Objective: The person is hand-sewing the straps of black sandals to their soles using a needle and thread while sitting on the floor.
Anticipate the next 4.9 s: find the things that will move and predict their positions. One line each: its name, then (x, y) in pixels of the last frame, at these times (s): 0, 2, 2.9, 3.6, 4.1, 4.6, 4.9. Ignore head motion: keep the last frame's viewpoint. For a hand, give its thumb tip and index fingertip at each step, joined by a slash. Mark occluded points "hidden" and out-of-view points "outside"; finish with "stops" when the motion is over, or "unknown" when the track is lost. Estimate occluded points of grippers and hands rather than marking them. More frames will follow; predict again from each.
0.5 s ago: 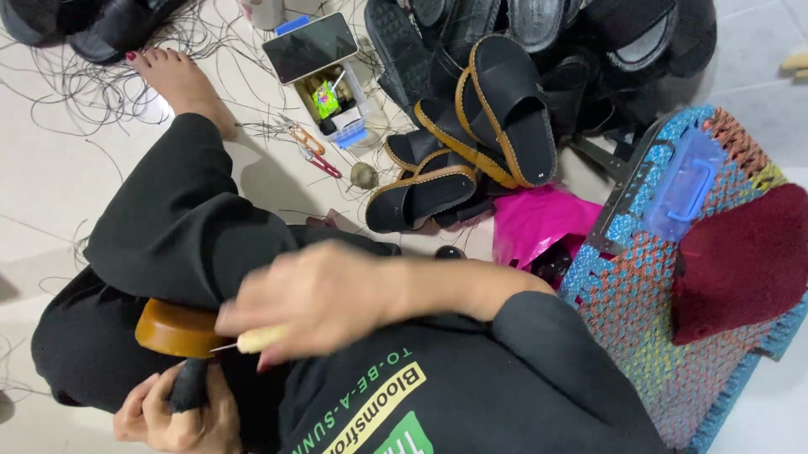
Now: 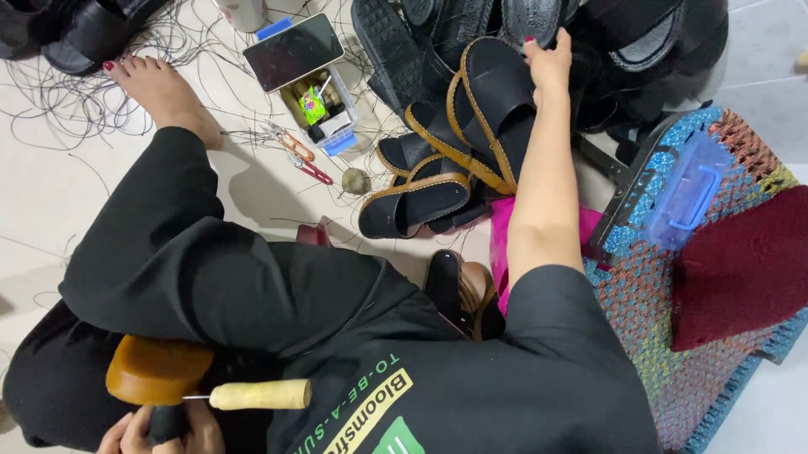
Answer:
left hand: (179, 325)/(169, 336) (182, 398)/(171, 427) (193, 386)/(175, 398) (212, 377)/(201, 388) (212, 372)/(208, 387) (225, 363)/(211, 389) (215, 382)/(202, 398)
right hand: (533, 42)/(555, 29) (532, 55)/(552, 31) (262, 243)/(243, 240) (231, 270)/(207, 252) (235, 262)/(210, 245) (240, 257)/(218, 240) (246, 253)/(226, 235)

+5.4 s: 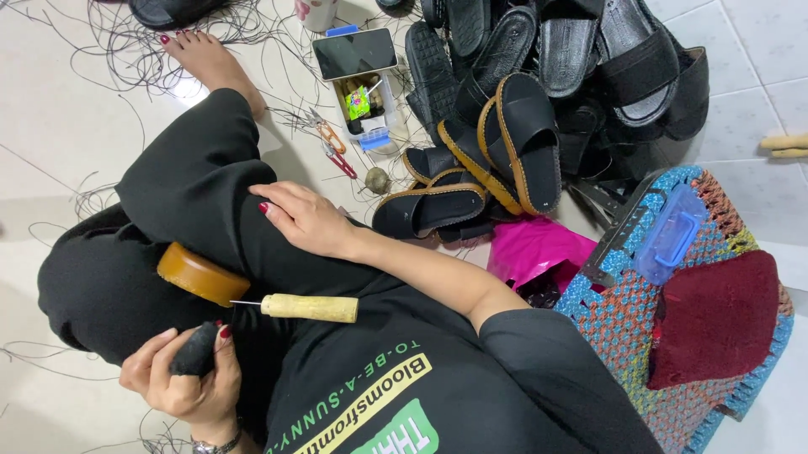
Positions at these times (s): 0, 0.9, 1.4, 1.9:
left hand: (219, 325)/(211, 347) (221, 310)/(212, 339) (223, 306)/(208, 322) (226, 302)/(214, 332)
right hand: (272, 211)/(256, 188) (307, 205)/(296, 200) (296, 190)/(280, 184) (296, 190)/(282, 186)

